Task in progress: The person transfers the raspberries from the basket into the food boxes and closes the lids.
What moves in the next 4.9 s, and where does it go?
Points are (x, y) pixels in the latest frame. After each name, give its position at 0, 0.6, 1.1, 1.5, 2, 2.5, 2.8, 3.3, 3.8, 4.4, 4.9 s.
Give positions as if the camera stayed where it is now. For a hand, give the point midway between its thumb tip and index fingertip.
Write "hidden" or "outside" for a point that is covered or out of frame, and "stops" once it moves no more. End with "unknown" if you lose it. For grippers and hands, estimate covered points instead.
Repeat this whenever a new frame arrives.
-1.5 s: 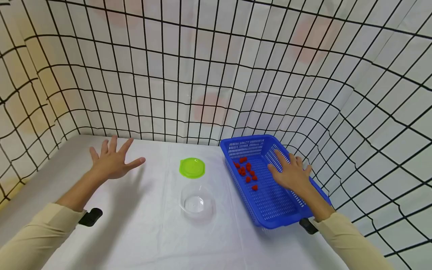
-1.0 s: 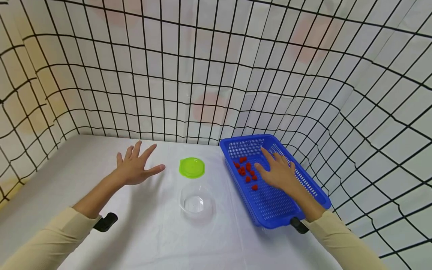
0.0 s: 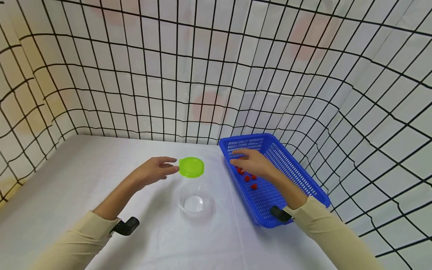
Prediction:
left hand: (182, 165) (179, 179) (177, 182) (177, 183) (180, 185) stops
right hand: (235, 157) (230, 157) (237, 153) (245, 149) (254, 145) (255, 150) (257, 155) (260, 160) (260, 168) (257, 174) (256, 174)

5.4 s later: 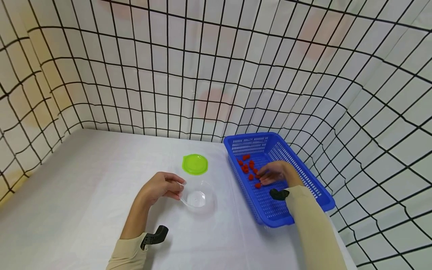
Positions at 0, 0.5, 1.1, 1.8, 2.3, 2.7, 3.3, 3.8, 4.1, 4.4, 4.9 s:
red raspberry: (258, 176) (257, 173) (257, 160) (234, 154) (214, 165) (204, 176) (203, 183) (205, 184) (206, 184) (204, 199) (204, 199)
right hand: (261, 174) (260, 170) (259, 159) (237, 153) (219, 162) (208, 173) (206, 180) stops

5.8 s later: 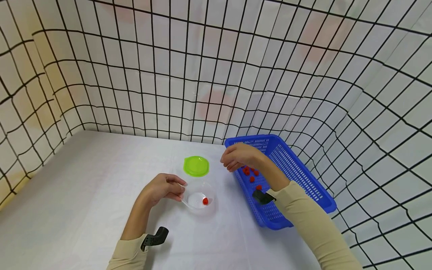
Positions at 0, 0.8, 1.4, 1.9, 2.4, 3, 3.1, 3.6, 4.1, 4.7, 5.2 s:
red raspberry: (259, 187) (259, 187) (259, 187) (259, 187) (259, 187) (258, 188) (258, 188) (260, 184) (257, 175) (242, 164) (229, 163)
right hand: (224, 161) (256, 160) (265, 173) (265, 182) (263, 185) (261, 185) (261, 185) (263, 181) (259, 172) (245, 162) (231, 161)

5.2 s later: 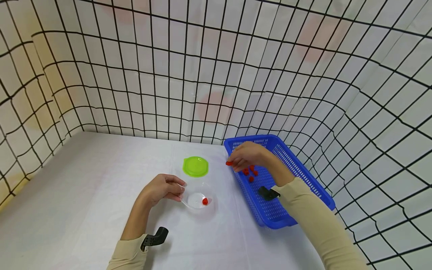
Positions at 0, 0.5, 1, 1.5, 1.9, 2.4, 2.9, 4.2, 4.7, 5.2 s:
red raspberry: (229, 163) (217, 171) (209, 182) (206, 185) (207, 185) (207, 184) (192, 199) stops
right hand: (231, 161) (218, 168) (211, 179) (208, 182) (208, 182) (209, 182) (210, 181) (225, 163) (246, 155) (257, 165)

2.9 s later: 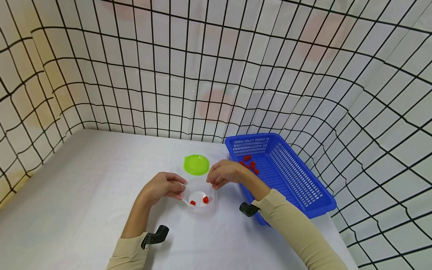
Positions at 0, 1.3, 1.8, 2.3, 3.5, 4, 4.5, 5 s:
red raspberry: (252, 178) (252, 178) (252, 178) (252, 178) (252, 178) (253, 178) (254, 174) (244, 162)
right hand: (210, 180) (225, 162) (247, 154) (258, 164) (255, 176) (255, 176) (256, 170) (246, 160)

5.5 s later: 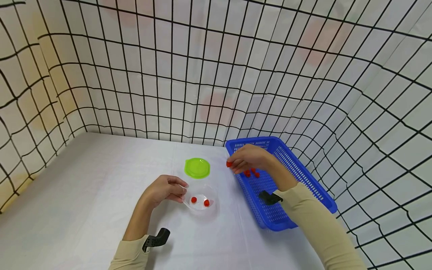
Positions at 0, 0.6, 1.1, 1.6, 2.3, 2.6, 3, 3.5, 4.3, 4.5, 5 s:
red raspberry: (229, 164) (213, 177) (210, 184) (210, 186) (210, 186) (195, 195) stops
right hand: (231, 163) (214, 174) (211, 181) (211, 183) (210, 183) (211, 183) (211, 183) (215, 174) (242, 158) (247, 158) (258, 163)

